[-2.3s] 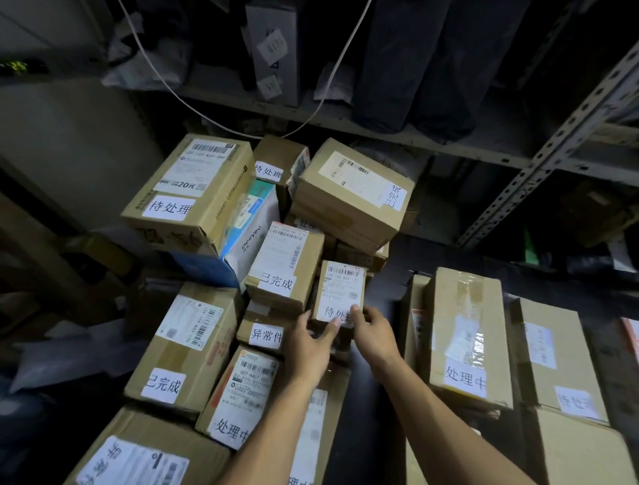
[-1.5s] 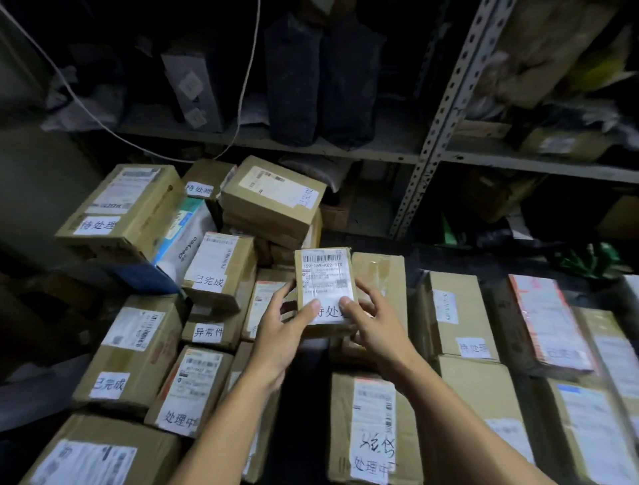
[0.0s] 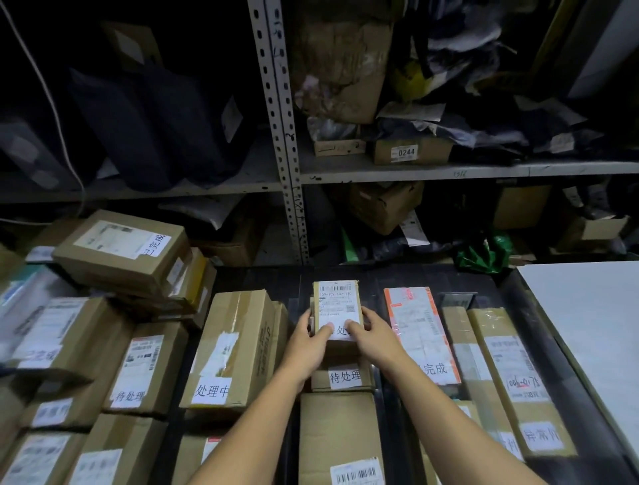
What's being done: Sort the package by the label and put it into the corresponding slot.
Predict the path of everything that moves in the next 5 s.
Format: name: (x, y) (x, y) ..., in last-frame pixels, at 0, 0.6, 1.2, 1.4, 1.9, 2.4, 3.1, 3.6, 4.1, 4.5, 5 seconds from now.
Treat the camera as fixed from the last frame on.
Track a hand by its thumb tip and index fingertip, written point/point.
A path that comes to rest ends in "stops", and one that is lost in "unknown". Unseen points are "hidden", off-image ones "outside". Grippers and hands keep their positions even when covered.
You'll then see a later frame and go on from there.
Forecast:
cardboard box with long label 已完成: (62, 338) (62, 338) (62, 338) (66, 333) (58, 360) (100, 403) (318, 419) (459, 432) (462, 432) (440, 425) (444, 421)
left hand: (329, 322)/(314, 305) (159, 333)/(159, 311) outside (25, 357)/(17, 356) (20, 389)/(8, 393) (43, 459)/(40, 414) outside/(258, 435) outside/(428, 438) outside/(429, 437) (412, 454)/(370, 394) (418, 467)/(380, 411)
right hand: (346, 321)/(351, 305) (179, 316)/(199, 288) (27, 354)/(76, 337) (38, 349)/(70, 340) (36, 380)/(65, 358) (66, 443)/(107, 412) outside/(335, 460) outside/(502, 464) outside/(498, 464) (463, 438)/(486, 399) (460, 441)/(485, 408)

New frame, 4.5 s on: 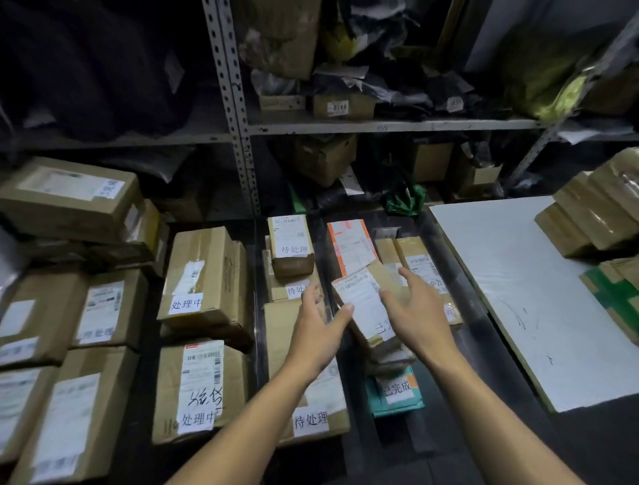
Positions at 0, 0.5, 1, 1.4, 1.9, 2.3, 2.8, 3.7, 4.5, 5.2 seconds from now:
cardboard box with long label 已完成: (371, 305) (375, 306) (394, 314) (393, 317) (405, 315) stops
long cardboard box labeled 处理中: (78, 415) (78, 415) (78, 415) (78, 415) (78, 415) (78, 415) (84, 401) (78, 376) (179, 248) (197, 255)
left hand: (350, 302)/(320, 276) (355, 314)/(328, 294) (392, 329)/(369, 302) (358, 306)/(339, 283) (120, 319)/(112, 302) (8, 441)/(13, 428) (34, 454)/(24, 434) (25, 401)/(14, 402) (139, 256)/(133, 258) (158, 264)/(153, 262)
right hand: (382, 287)/(398, 267) (382, 297)/(398, 278) (423, 316)/(428, 304) (390, 286)/(403, 267) (141, 313)/(148, 282) (80, 405)/(107, 386) (93, 424)/(109, 412) (78, 386)/(72, 382) (183, 251)/(185, 253) (195, 259)/(213, 254)

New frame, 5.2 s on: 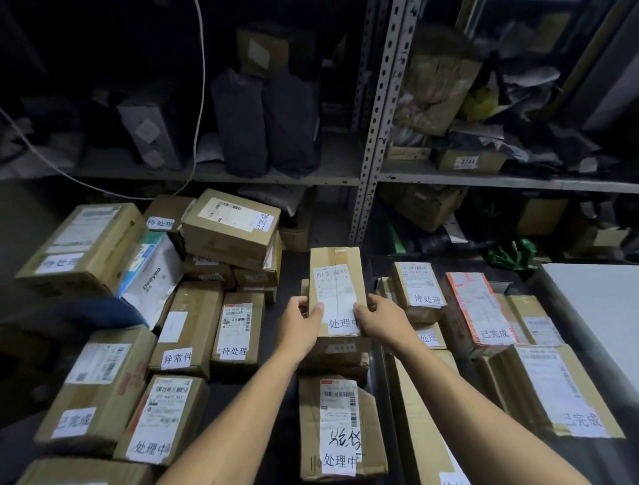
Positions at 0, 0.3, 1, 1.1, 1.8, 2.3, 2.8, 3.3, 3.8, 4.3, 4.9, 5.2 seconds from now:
cardboard box labeled 20元 and 待处理: (83, 247) (83, 247) (83, 247) (86, 244) (98, 225) (279, 273) (426, 321) (442, 370) (444, 364) (448, 356) stops
left hand: (319, 301)/(308, 297) (291, 292)/(277, 280) (67, 275)/(57, 271) (38, 268)/(28, 262) (41, 234)/(55, 230) (242, 281)/(247, 275) (404, 333)/(401, 326) (432, 384)/(417, 373) (428, 370)/(400, 353) (346, 303)/(340, 288) (68, 365)/(66, 353) (54, 400)/(54, 395)
right hand: (355, 302)/(362, 297) (329, 277)/(341, 257) (135, 265)/(154, 249) (116, 258)/(139, 246) (90, 231)/(93, 217) (287, 288)/(278, 275) (459, 343)/(442, 328) (474, 388)/(472, 373) (473, 365)/(478, 345) (355, 303)/(363, 269) (141, 343)/(158, 325) (101, 383)/(114, 377)

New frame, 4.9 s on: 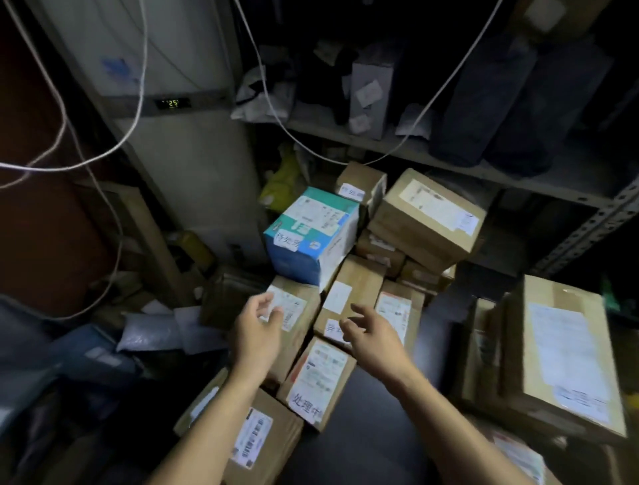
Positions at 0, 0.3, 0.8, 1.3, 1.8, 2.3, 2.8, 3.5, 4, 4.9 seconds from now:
taped cardboard box labeled 已完成: (288, 320) (288, 320) (286, 329) (373, 384) outside outside outside outside outside outside
left hand: (277, 309)/(276, 297) (247, 326)/(243, 319) (260, 332)/(259, 330) (354, 405)/(342, 396) outside outside outside outside outside (473, 332)/(471, 320)
right hand: (342, 317)/(349, 301) (289, 333)/(293, 327) (295, 334)/(292, 325) (406, 408)/(401, 383) outside outside outside outside outside (510, 337)/(509, 301)

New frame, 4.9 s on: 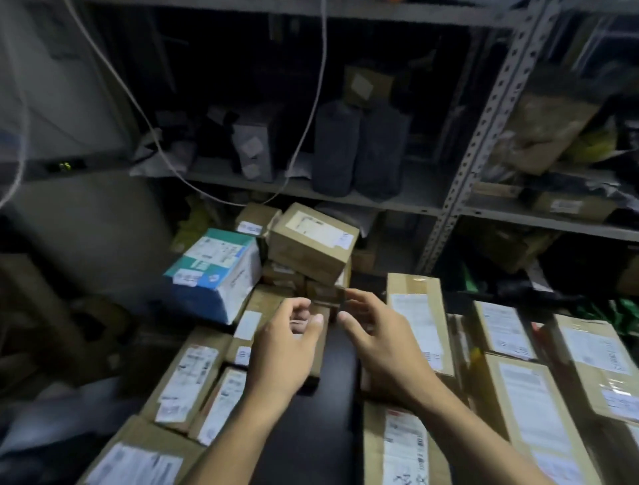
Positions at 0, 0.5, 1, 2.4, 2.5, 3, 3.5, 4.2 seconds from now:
blue and teal box: (214, 273) (214, 273) (226, 273) (385, 471) outside outside (545, 481) (582, 399)
left hand: (319, 316)/(313, 306) (175, 315)/(168, 306) (182, 261)/(181, 260) outside outside outside outside (582, 407)/(562, 401)
right hand: (338, 311)/(340, 286) (217, 312)/(228, 303) (217, 264)/(220, 266) outside outside outside outside outside

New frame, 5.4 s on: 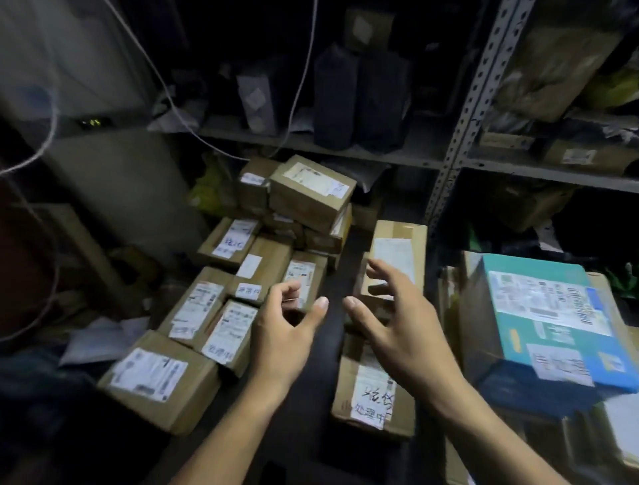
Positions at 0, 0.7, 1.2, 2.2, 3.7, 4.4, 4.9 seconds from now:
small cardboard box labeled 处理中: (230, 334) (230, 334) (249, 338) (362, 364) (380, 358) stops
wide cardboard box labeled 异常件: (158, 380) (158, 380) (158, 380) (158, 380) (162, 379) (150, 378) (230, 294)
left hand: (324, 300)/(306, 284) (219, 322)/(220, 311) (238, 325)/(236, 320) (346, 349)/(339, 343) (131, 372)/(100, 372) (116, 374)/(101, 371) (196, 284)/(169, 258)
right hand: (344, 301)/(364, 252) (238, 337)/(247, 335) (252, 346)/(259, 345) (375, 368)/(380, 359) (185, 350)/(199, 333) (165, 352)/(173, 344) (239, 286)/(244, 278)

